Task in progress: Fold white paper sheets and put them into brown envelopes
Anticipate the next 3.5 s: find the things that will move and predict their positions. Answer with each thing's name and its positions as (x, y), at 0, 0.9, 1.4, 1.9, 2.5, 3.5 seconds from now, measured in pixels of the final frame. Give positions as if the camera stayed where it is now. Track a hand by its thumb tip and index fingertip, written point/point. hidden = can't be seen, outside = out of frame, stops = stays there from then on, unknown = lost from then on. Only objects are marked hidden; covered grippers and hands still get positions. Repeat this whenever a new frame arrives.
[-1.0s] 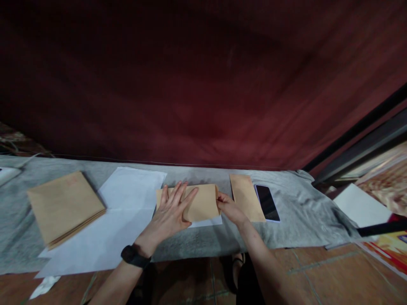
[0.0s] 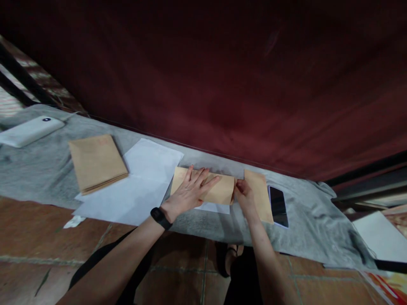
brown envelope: (202, 186) (203, 194) (203, 199) (200, 192) (179, 179) (175, 179)
folded white paper: (212, 207) (212, 207) (212, 207) (212, 207) (209, 197) (220, 183)
left hand: (203, 200)/(219, 177) (202, 208)/(220, 186) (201, 216)/(217, 190) (200, 204)/(214, 181) (179, 191)/(187, 166) (176, 193)/(184, 165)
right hand: (233, 186)/(234, 184) (232, 203)/(228, 200) (226, 207)/(226, 207) (231, 198)/(227, 196) (221, 196)/(227, 193) (237, 182)/(237, 184)

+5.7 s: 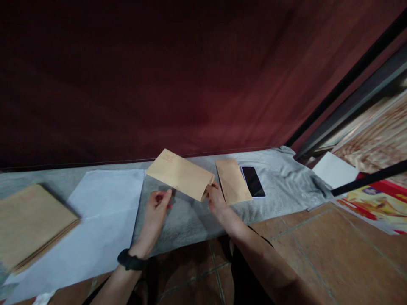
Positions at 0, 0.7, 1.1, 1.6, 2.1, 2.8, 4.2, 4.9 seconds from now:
brown envelope: (181, 175) (175, 182) (180, 190) (180, 193) stops
right hand: (203, 185)/(204, 183) (198, 192)/(197, 192) (193, 204)/(195, 204) (195, 207)/(197, 207) (194, 204)/(197, 203) (197, 200)/(197, 204) (179, 225)/(173, 208) (185, 238)/(170, 228)

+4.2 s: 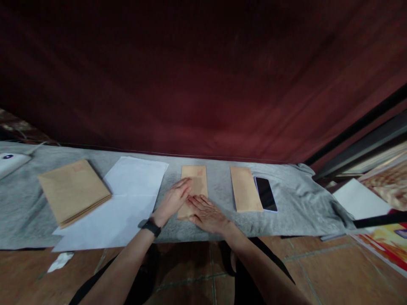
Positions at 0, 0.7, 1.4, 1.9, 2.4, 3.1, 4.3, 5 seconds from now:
brown envelope: (193, 191) (194, 190) (194, 191) (194, 190) (194, 190) (194, 189) (194, 187) (202, 174)
left hand: (190, 189)/(194, 183) (196, 191)/(199, 180) (192, 221)/(201, 206) (190, 213)/(200, 208) (186, 211)/(196, 199) (181, 210)/(185, 194) (188, 208)/(182, 192) (203, 205)/(203, 203)
right hand: (190, 219)/(187, 202) (194, 233)/(182, 220) (200, 219)/(197, 219) (201, 211)/(199, 213) (187, 233)/(186, 216) (205, 223)/(202, 211) (199, 215)/(201, 213) (206, 198)/(204, 204)

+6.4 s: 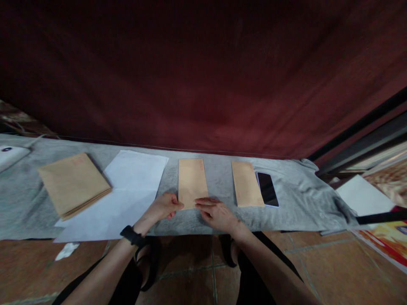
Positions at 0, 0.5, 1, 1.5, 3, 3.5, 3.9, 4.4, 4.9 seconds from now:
left hand: (183, 205)/(177, 209) (192, 187)/(195, 180) (200, 169)/(200, 161) (202, 185)/(204, 175) (206, 226)/(205, 203) (195, 231)/(196, 206) (189, 232)/(190, 208) (192, 217)/(191, 204) (191, 222)/(191, 205)
right hand: (201, 213)/(192, 210) (201, 209)/(195, 210) (199, 206)/(195, 209) (200, 207)/(196, 209) (207, 201)/(200, 197) (199, 226)/(197, 204) (205, 225)/(205, 203) (194, 226)/(193, 206) (198, 229)/(197, 207)

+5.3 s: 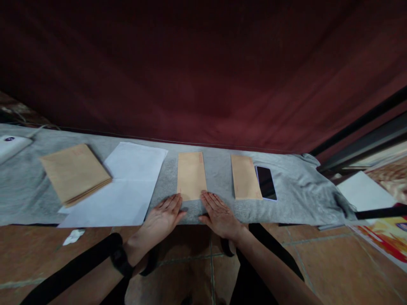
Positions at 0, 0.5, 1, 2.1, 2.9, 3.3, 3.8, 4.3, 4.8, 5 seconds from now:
brown envelope: (191, 175) (192, 176) (191, 176) hidden (252, 155) (252, 155) (244, 171) (244, 175) stops
left hand: (184, 213)/(183, 200) (201, 217)/(203, 195) (194, 220)/(195, 197) (185, 194)/(186, 188) (236, 197)/(239, 184) (232, 195)/(240, 192) (229, 199)/(236, 198) (230, 205)/(236, 198) (231, 203)/(235, 193) (232, 204)/(235, 194)

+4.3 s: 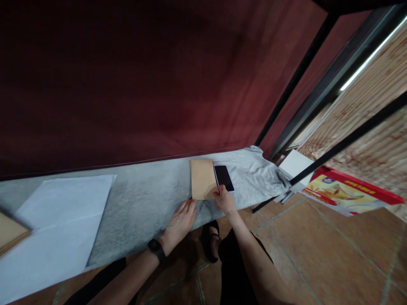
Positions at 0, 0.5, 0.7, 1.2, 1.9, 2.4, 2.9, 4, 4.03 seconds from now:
white paper sheet: (60, 225) (60, 225) (60, 225) (60, 225) (55, 230) (46, 233) (126, 218) (149, 208) (149, 208)
left hand: (193, 212)/(199, 202) (195, 209)/(198, 198) (196, 210)/(198, 199) (197, 211)/(199, 199) (112, 216)/(95, 210) (91, 220)/(96, 224) (157, 210)/(159, 210) (131, 205)/(134, 194) (135, 204)/(138, 193)
right hand: (215, 194)/(215, 191) (217, 192)/(218, 188) (216, 191)/(219, 188) (214, 190)/(216, 188) (180, 198)/(176, 199) (172, 200)/(168, 201) (158, 197)/(156, 198) (171, 187)/(171, 177) (168, 187)/(167, 178)

